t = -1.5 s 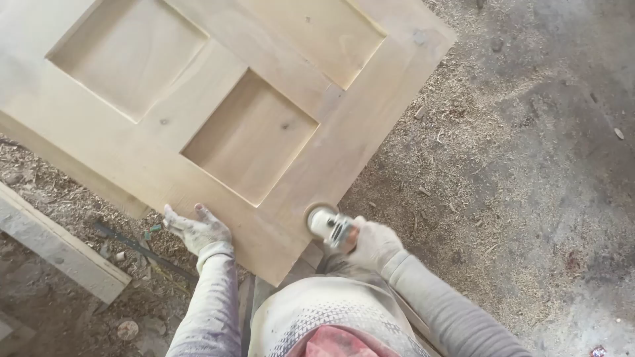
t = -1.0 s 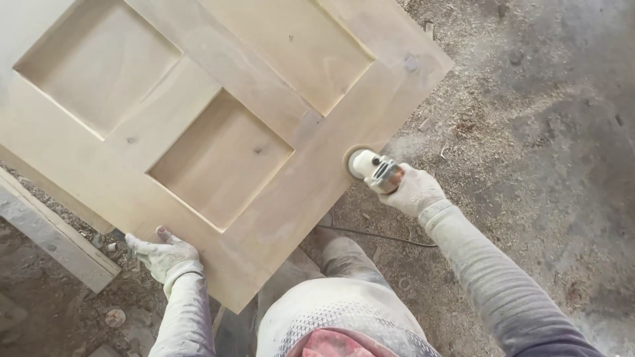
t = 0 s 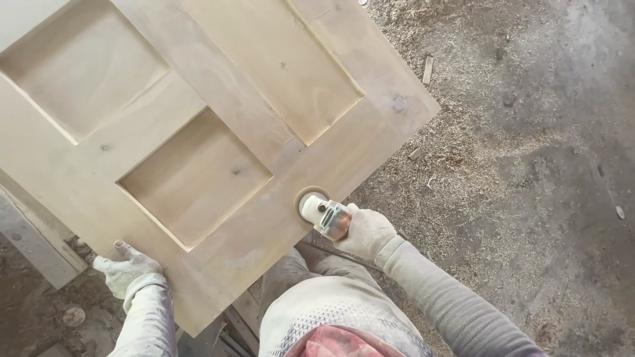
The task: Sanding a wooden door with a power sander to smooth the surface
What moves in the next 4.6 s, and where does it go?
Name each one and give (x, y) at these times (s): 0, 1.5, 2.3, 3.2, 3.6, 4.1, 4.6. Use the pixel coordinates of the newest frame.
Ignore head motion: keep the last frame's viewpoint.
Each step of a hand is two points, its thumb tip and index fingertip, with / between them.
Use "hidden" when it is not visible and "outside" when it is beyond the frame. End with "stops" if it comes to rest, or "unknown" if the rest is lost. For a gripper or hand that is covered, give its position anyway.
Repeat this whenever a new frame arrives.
orange and white power sander: (336, 222) (348, 179) (329, 183) (402, 124) (334, 153) (280, 207) (324, 166)
black power cord: (347, 257) (360, 227) (346, 258) (378, 223) (347, 240) (319, 247) (352, 227)
left hand: (112, 239)/(99, 260) (105, 251)/(97, 271) (111, 254)/(105, 274) (110, 257)/(103, 277) (110, 260)/(93, 277) (113, 262)/(94, 279) (116, 260)/(98, 275)
right hand: (337, 238)/(347, 224) (345, 198)/(358, 182) (323, 206)/(332, 189) (386, 135)/(399, 130) (314, 179)/(334, 160) (283, 227)/(292, 206) (318, 187)/(336, 166)

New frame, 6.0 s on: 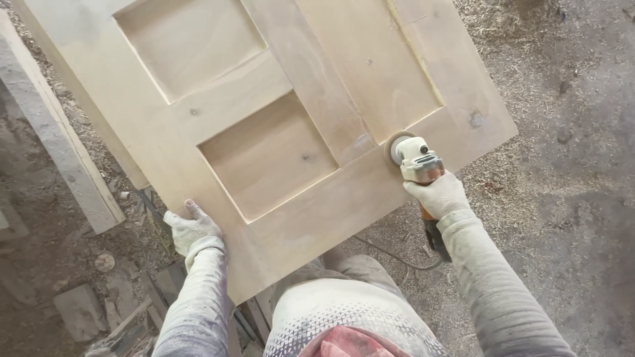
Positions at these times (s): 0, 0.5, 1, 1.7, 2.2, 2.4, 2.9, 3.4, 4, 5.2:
orange and white power sander: (424, 176) (305, 223) (309, 215) (371, 180) (286, 222) (279, 246) (397, 185) (404, 182) (293, 256) (349, 224)
black power cord: (399, 259) hidden hidden (353, 261) (369, 256) (376, 253) (392, 248) (389, 277) hidden (358, 308)
left hand: (188, 202)/(169, 213) (187, 193)/(173, 202) (182, 193)/(183, 201) (181, 188)/(181, 198) (193, 188)/(192, 196) (195, 191)/(194, 198) (190, 198)/(195, 209) (192, 198)/(197, 212) (192, 194)/(194, 202) (195, 193)/(195, 204)
right hand: (405, 187)/(421, 178) (302, 243)/(319, 229) (311, 234)/(322, 219) (349, 198)/(371, 187) (278, 247)/(295, 230) (283, 268)/(297, 247) (384, 202)/(405, 191) (378, 197)/(398, 190) (294, 275)/(311, 259) (332, 240)/(353, 231)

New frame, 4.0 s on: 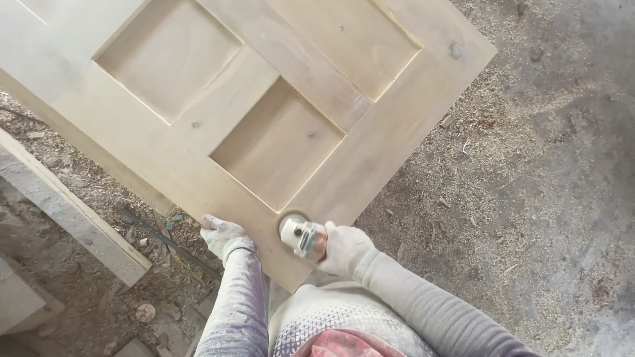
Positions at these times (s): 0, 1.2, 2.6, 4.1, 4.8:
orange and white power sander: (314, 242) (355, 197) (395, 181) (428, 160) (400, 175)
black power cord: hidden (387, 271) (402, 262) (417, 244) hidden
left hand: (204, 216)/(208, 225) (206, 214)/(210, 226) (204, 217)/(205, 228) (199, 221)/(201, 231) (193, 225)/(197, 238)
right hand: (319, 258)/(330, 240) (344, 216)/(361, 204) (379, 201)/(396, 191) (406, 177)/(422, 171) (401, 193)/(414, 181)

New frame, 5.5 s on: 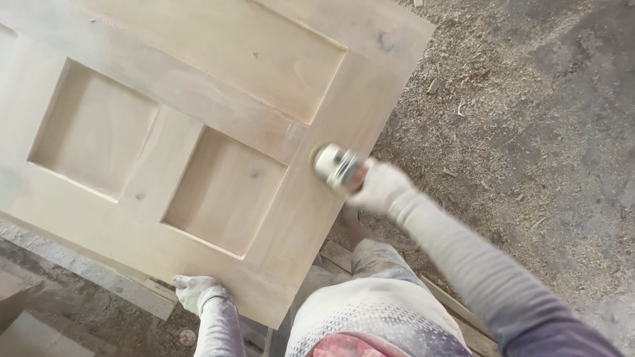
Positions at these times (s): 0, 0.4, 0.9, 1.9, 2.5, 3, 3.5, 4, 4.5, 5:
orange and white power sander: (350, 176) (326, 221) (396, 83) (340, 163) (394, 90) (341, 212) (424, 82) (379, 151) (398, 166) (378, 185)
black power cord: hidden hidden (407, 181) hidden (402, 191) (407, 187) (412, 184) (403, 232) (408, 228) (415, 263)
right hand: (336, 194)/(360, 179) (339, 235)/(342, 216) (383, 102)/(398, 103) (349, 178)/(358, 164) (385, 112)/(391, 105) (350, 230)/(356, 212) (402, 90)/(420, 97) (375, 175)/(382, 165) (390, 189)/(408, 175) (367, 212)/(386, 193)

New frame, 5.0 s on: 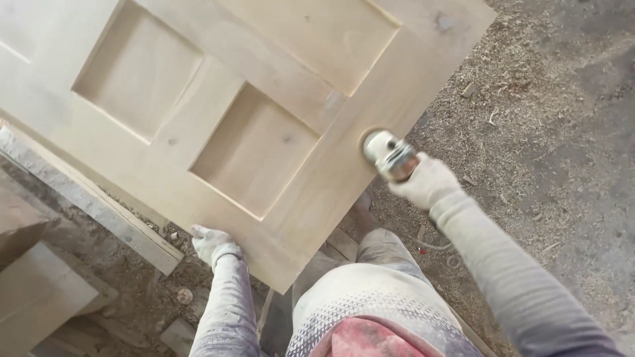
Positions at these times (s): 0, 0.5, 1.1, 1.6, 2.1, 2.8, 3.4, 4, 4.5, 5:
orange and white power sander: (400, 165) (303, 269) (352, 132) (316, 134) (280, 248) (360, 154) (385, 173) (404, 163) (522, 88) (406, 246)
black power cord: (427, 245) (400, 232) (368, 216) (348, 217) (365, 215) (389, 211) (420, 259) (451, 219) (475, 187) hidden
left hand: (194, 226)/(201, 235) (196, 211)/(196, 215) (264, 220)/(244, 196) (258, 224)/(231, 200) (202, 256)/(192, 240) (311, 231)/(289, 205) (302, 229)/(284, 203) (337, 225)/(316, 197) (350, 209)/(330, 179) (317, 239)/(313, 213)
right hand: (385, 188)/(406, 175) (314, 288)/(322, 262) (336, 163)/(359, 146) (306, 159)/(328, 142) (292, 268)/(304, 244) (363, 176)/(374, 158) (373, 197)/(396, 183) (406, 183)/(418, 166) (499, 102)/(505, 97) (403, 265)/(417, 252)

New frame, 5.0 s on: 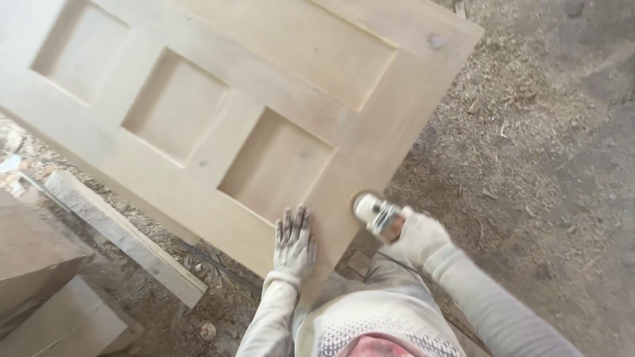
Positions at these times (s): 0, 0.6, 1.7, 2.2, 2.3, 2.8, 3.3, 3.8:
orange and white power sander: (388, 223) (307, 335) (252, 308) (174, 278) (166, 268) (143, 213) (65, 198) (28, 214)
black power cord: hidden hidden (153, 309) (130, 231) (128, 225) (119, 199) (118, 191) (102, 193)
left hand: (313, 238)/(306, 212) (238, 353)/(219, 342) (116, 277)/(121, 265) (101, 169)/(105, 134) (96, 160)/(111, 128) (109, 141)/(126, 135) (129, 141)/(154, 129) (129, 132)/(152, 131)
right hand: (388, 241)/(399, 228) (294, 356)/(305, 332) (231, 294)/(241, 277) (171, 272)/(186, 259) (162, 263)/(182, 248) (145, 200)/(160, 190) (66, 186)/(93, 179) (31, 206)/(63, 199)

